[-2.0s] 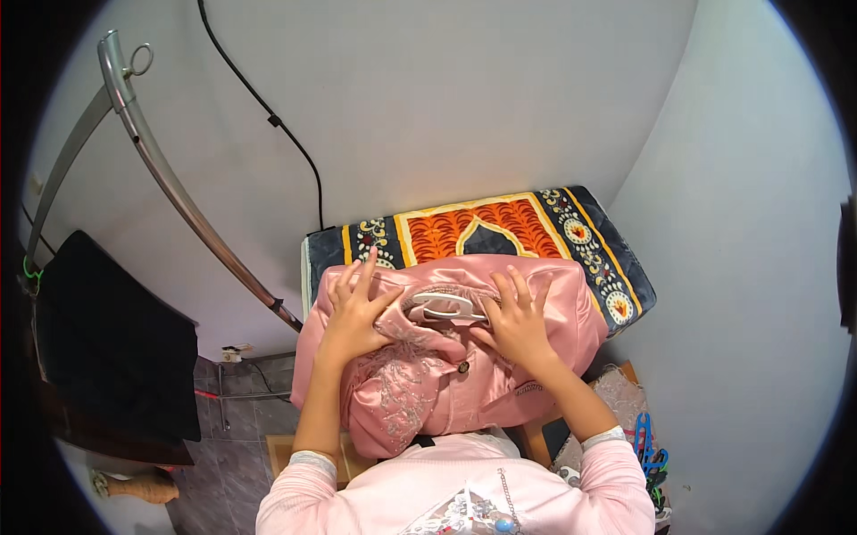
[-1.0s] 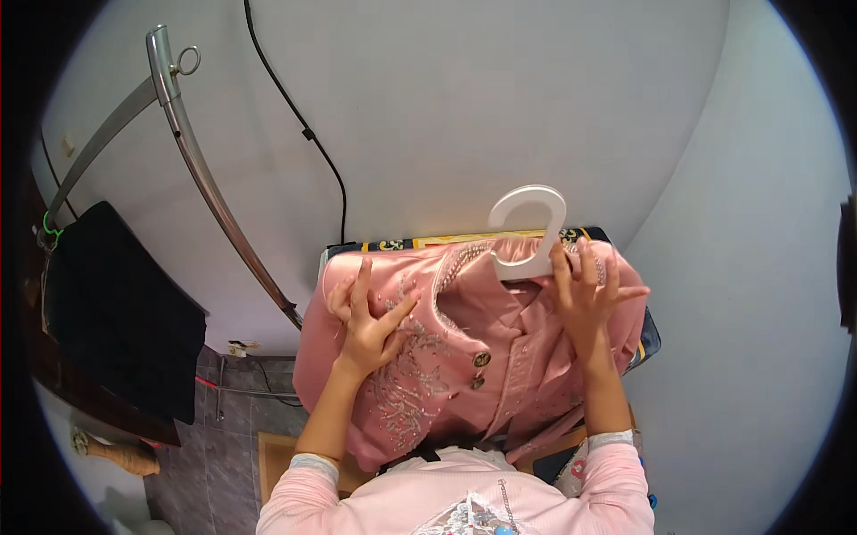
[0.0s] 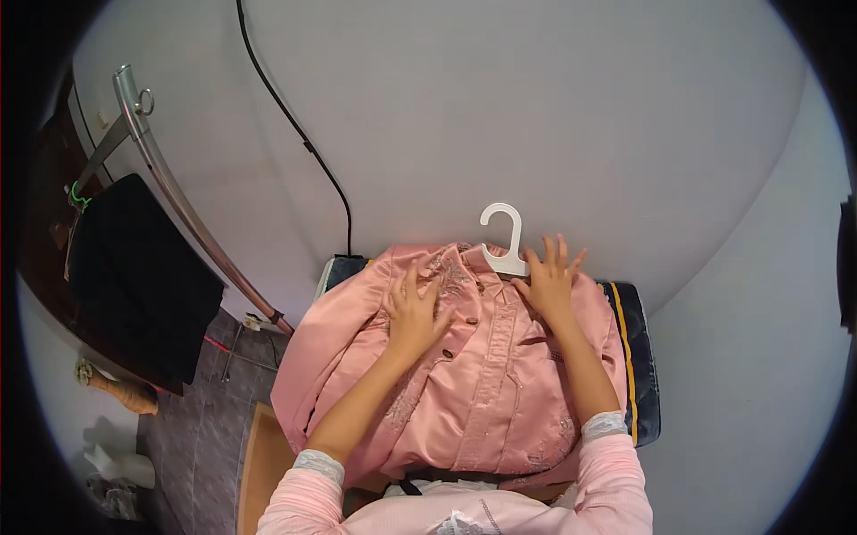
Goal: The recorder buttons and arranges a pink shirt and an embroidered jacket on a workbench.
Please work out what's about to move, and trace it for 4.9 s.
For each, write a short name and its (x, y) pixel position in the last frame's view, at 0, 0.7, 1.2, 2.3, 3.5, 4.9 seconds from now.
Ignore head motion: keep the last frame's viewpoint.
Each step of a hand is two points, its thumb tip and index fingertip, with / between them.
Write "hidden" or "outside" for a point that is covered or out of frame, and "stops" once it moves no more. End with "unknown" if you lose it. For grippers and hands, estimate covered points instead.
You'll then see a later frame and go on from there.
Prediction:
pink embroidered satin jacket: (458, 364) (470, 358) (468, 356) (464, 355) (428, 387) (465, 375)
left hand: (454, 309)/(438, 278) (437, 262)/(435, 250) (440, 263)/(431, 251) (465, 275)/(451, 242) (405, 453)/(395, 434) (461, 380)/(461, 353)
right hand: (520, 278)/(531, 253) (555, 272)/(559, 269) (556, 273)/(560, 270) (551, 261)/(557, 267) (489, 345)/(485, 330) (502, 367)/(517, 348)

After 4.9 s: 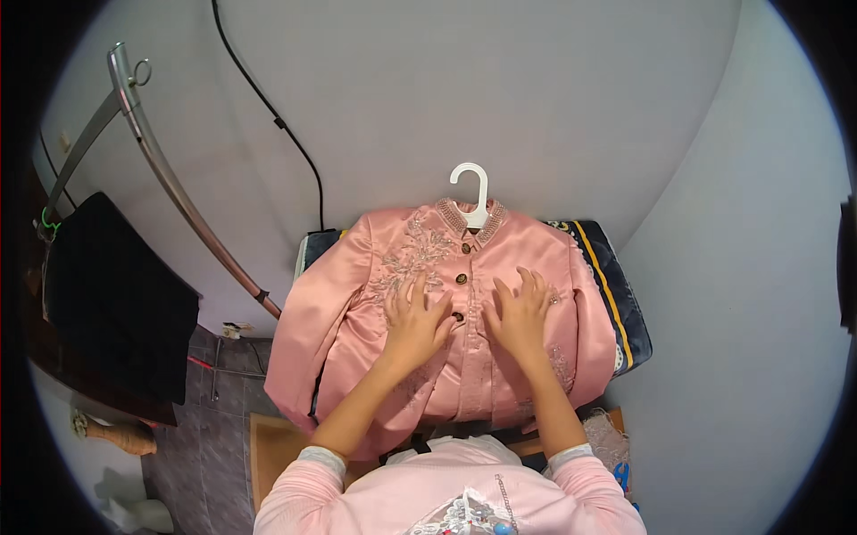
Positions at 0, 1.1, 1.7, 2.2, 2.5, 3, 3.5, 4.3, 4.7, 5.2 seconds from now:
pink embroidered satin jacket: (453, 318) (459, 304) stops
left hand: (450, 324)/(444, 298) (461, 264)/(463, 249) (465, 266)/(465, 251) (464, 266)/(465, 250) (462, 267)/(462, 251) (459, 263)/(471, 248) (457, 265)/(462, 258) (454, 272)/(455, 261) (453, 304)/(453, 287) (458, 302)/(459, 291)
right hand: (486, 305)/(497, 284) (478, 269)/(484, 265) (481, 255)/(487, 255) (477, 254)/(478, 254) (473, 252)/(474, 251) (471, 260)/(477, 256) (475, 262)/(476, 257) (477, 275)/(483, 268) (470, 301)/(482, 296) (478, 296)/(485, 292)

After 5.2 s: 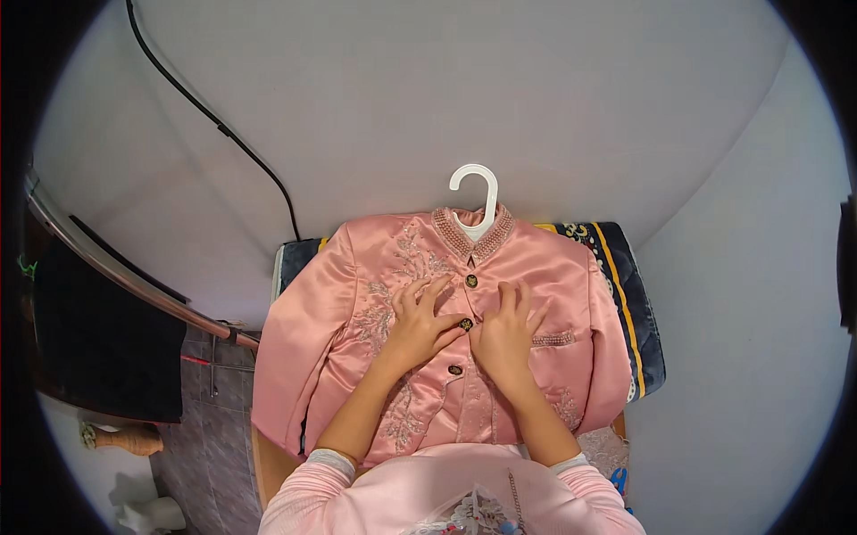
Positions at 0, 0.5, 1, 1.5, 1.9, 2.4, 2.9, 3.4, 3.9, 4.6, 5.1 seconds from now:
left hand: (458, 333)/(459, 320) (459, 335)/(462, 321) (460, 334)/(460, 319) (459, 335)/(466, 317) (454, 335)/(462, 326) (456, 332)/(464, 323) (456, 333)/(465, 326) (457, 333)/(461, 333) (450, 345)/(457, 332) (454, 379)/(450, 369) (458, 375)/(452, 371)
right hand: (481, 325)/(489, 319) (479, 326)/(481, 321) (480, 327)/(480, 321) (480, 331)/(481, 326) (473, 333)/(481, 329) (475, 327)/(477, 318) (475, 329)/(481, 326) (477, 323)/(485, 324) (478, 331)/(478, 319) (477, 378)/(488, 369) (484, 373)/(489, 370)

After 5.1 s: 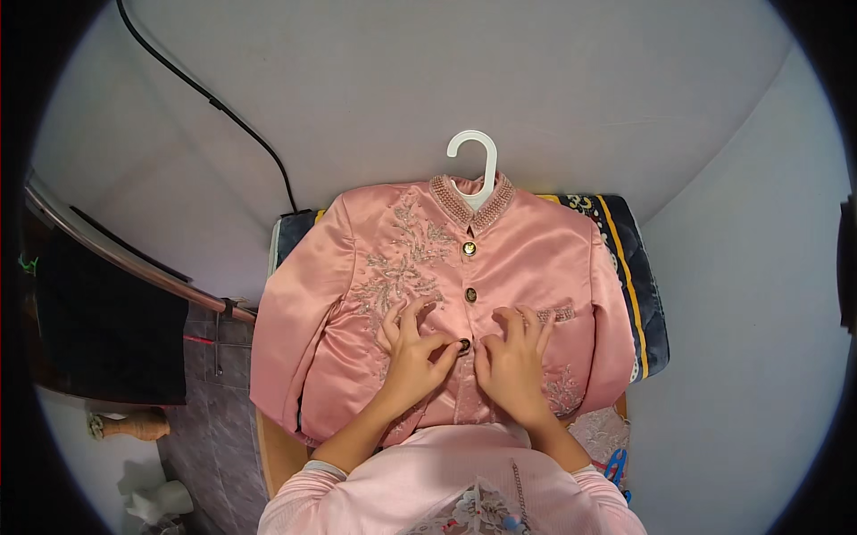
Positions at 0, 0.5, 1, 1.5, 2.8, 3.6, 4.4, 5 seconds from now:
left hand: (457, 349)/(451, 345) (463, 348)/(459, 344) (460, 348)/(457, 341) (454, 350)/(469, 340) (456, 343)/(466, 334) (453, 345)/(459, 339) (450, 383)/(449, 357) (422, 404)/(411, 373)
right hand: (484, 347)/(490, 344) (486, 346)/(485, 341) (476, 352)/(480, 343) (477, 349)/(483, 345) (480, 346)/(477, 329) (472, 350)/(480, 339) (474, 372)/(485, 349) (488, 406)/(508, 392)

